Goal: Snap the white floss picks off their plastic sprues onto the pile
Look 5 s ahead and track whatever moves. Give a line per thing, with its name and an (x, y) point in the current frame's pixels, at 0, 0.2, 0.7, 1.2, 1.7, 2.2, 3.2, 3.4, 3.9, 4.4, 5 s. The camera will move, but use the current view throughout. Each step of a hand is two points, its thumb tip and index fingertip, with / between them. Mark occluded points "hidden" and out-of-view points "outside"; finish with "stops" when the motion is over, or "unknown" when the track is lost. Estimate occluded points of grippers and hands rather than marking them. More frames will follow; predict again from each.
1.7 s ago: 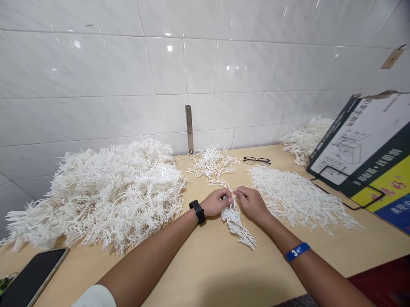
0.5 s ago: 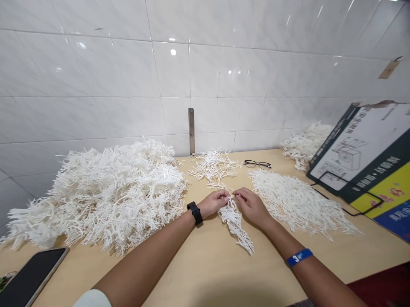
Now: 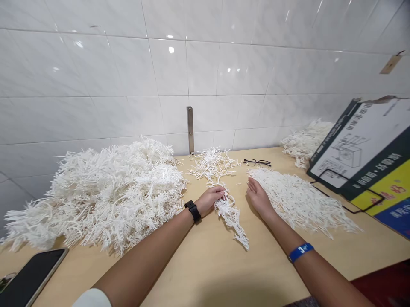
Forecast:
white plastic sprue of floss picks: (231, 217) (231, 217) (231, 212) (230, 213) (235, 209) (237, 203) (229, 216) (230, 219) (225, 213) (222, 216) (222, 210)
left hand: (228, 193)/(224, 196) (229, 194)/(225, 196) (227, 191)/(225, 193) (229, 191)/(226, 193) (229, 196)/(227, 187) (230, 198)/(228, 187) (228, 201)/(230, 196) (226, 202)/(230, 197) (228, 194)/(228, 194) (232, 196)/(230, 202) (234, 197)/(232, 196)
right hand: (244, 189)/(245, 177) (240, 190)/(238, 179) (234, 183)/(231, 187) (228, 188)/(225, 190) (231, 185)/(230, 186) (237, 181)/(235, 181) (224, 194)/(222, 193) (224, 193)/(221, 195) (228, 191)/(227, 192) (228, 196)/(232, 200) (231, 190)/(237, 198)

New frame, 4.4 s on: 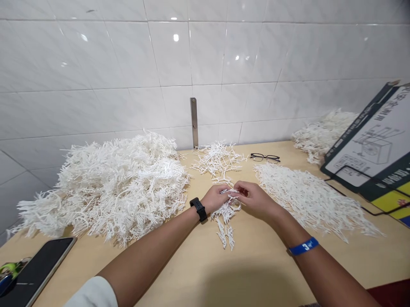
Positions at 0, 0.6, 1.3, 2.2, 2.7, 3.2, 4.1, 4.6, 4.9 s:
white plastic sprue of floss picks: (225, 213) (226, 206) (225, 211) (226, 206) (224, 204) (224, 208) (224, 209) (226, 209) (224, 212)
left hand: (237, 193)/(234, 199) (239, 194)/(236, 193) (238, 192)/(237, 201) (236, 189)/(237, 193) (231, 185)/(237, 188) (236, 189)/(236, 198) (238, 197)/(242, 198) (238, 194)/(241, 200) (239, 198)/(239, 204)
right hand: (232, 193)/(236, 197) (235, 187)/(241, 195) (231, 192)/(234, 203) (236, 181)/(241, 193) (273, 163)/(274, 179) (243, 175)/(244, 189) unknown

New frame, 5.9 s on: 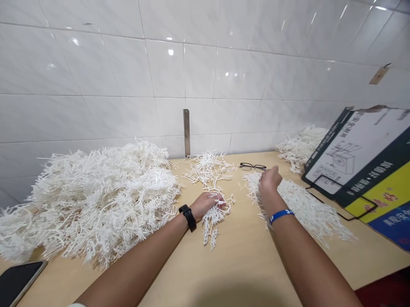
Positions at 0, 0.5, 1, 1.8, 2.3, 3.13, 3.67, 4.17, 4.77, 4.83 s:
white plastic sprue of floss picks: (215, 216) (215, 215) (214, 218) (214, 219) (214, 215) (214, 217) (213, 217) (217, 226) (214, 217) (214, 217)
left hand: (225, 197)/(223, 203) (225, 196)/(225, 203) (228, 204)/(226, 205) (228, 203)/(225, 208) (225, 197)/(224, 203) (224, 195)/(220, 205) (224, 195)/(220, 204) (228, 203)/(225, 213) (225, 197)/(222, 207) (225, 197)/(222, 207)

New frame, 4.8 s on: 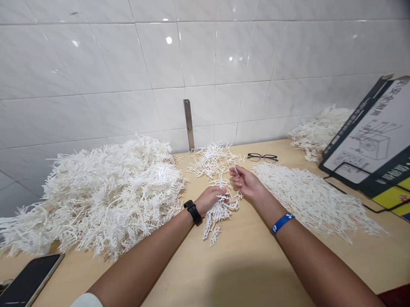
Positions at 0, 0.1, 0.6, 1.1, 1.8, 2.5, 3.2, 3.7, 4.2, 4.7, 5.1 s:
white plastic sprue of floss picks: (219, 211) (219, 211) (219, 211) (218, 210) (220, 211) (221, 208) (220, 208) (226, 204) (234, 207) (224, 209) (221, 206)
left hand: (231, 189)/(228, 200) (231, 190)/(228, 200) (231, 190)/(227, 199) (229, 190)/(227, 197) (230, 190)/(227, 199) (225, 183)/(227, 197) (226, 183)/(233, 187) (227, 186)/(231, 191) (233, 195)/(234, 195) (226, 186)/(230, 190) (225, 187)/(227, 188)
right hand: (235, 166)/(233, 169) (232, 168)/(232, 171) (221, 178)/(223, 181) (218, 180)/(225, 189) (262, 159)/(264, 168) (261, 166)/(254, 164) (224, 193)/(230, 203) (235, 187)/(237, 197) (233, 189)/(235, 194) (232, 190)/(234, 202) (230, 195)/(228, 196)

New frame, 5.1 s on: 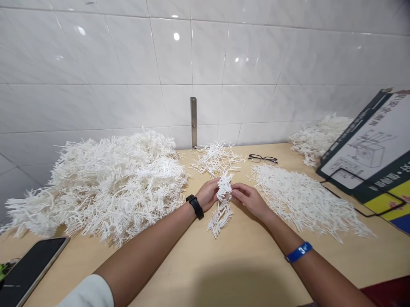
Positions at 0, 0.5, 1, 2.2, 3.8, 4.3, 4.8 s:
white plastic sprue of floss picks: (222, 202) (226, 204) (228, 192) (228, 190) (225, 193) (239, 189) (236, 204)
left hand: (227, 184)/(229, 185) (221, 175)/(226, 183) (236, 193)/(236, 187) (232, 191)/(232, 181) (232, 186)/(229, 181) (219, 181)/(221, 192) (237, 192)/(237, 185)
right hand: (232, 191)/(229, 193) (232, 194)/(230, 197) (242, 181)/(242, 187) (239, 183)/(243, 184) (238, 188)/(238, 192) (246, 184)/(247, 183) (240, 189)/(240, 190)

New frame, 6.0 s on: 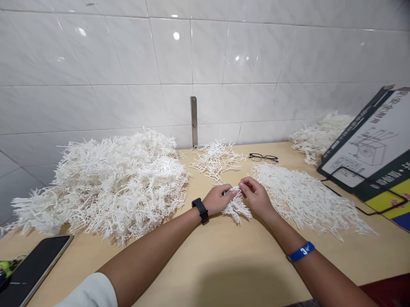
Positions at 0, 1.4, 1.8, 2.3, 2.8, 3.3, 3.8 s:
white plastic sprue of floss picks: (236, 205) (231, 212) (231, 216) (233, 218) (230, 213) (229, 212) (228, 216)
left hand: (237, 192)/(230, 199) (239, 198)/(232, 200) (238, 207)/(233, 205) (239, 211)/(232, 207) (238, 203)/(228, 201) (236, 202)/(228, 200) (233, 204)/(227, 201)
right hand: (240, 184)/(241, 188) (232, 194)/(239, 202) (232, 199)/(244, 208) (231, 202)/(239, 212) (233, 196)/(239, 207) (234, 195)/(240, 209) (237, 199)/(247, 211)

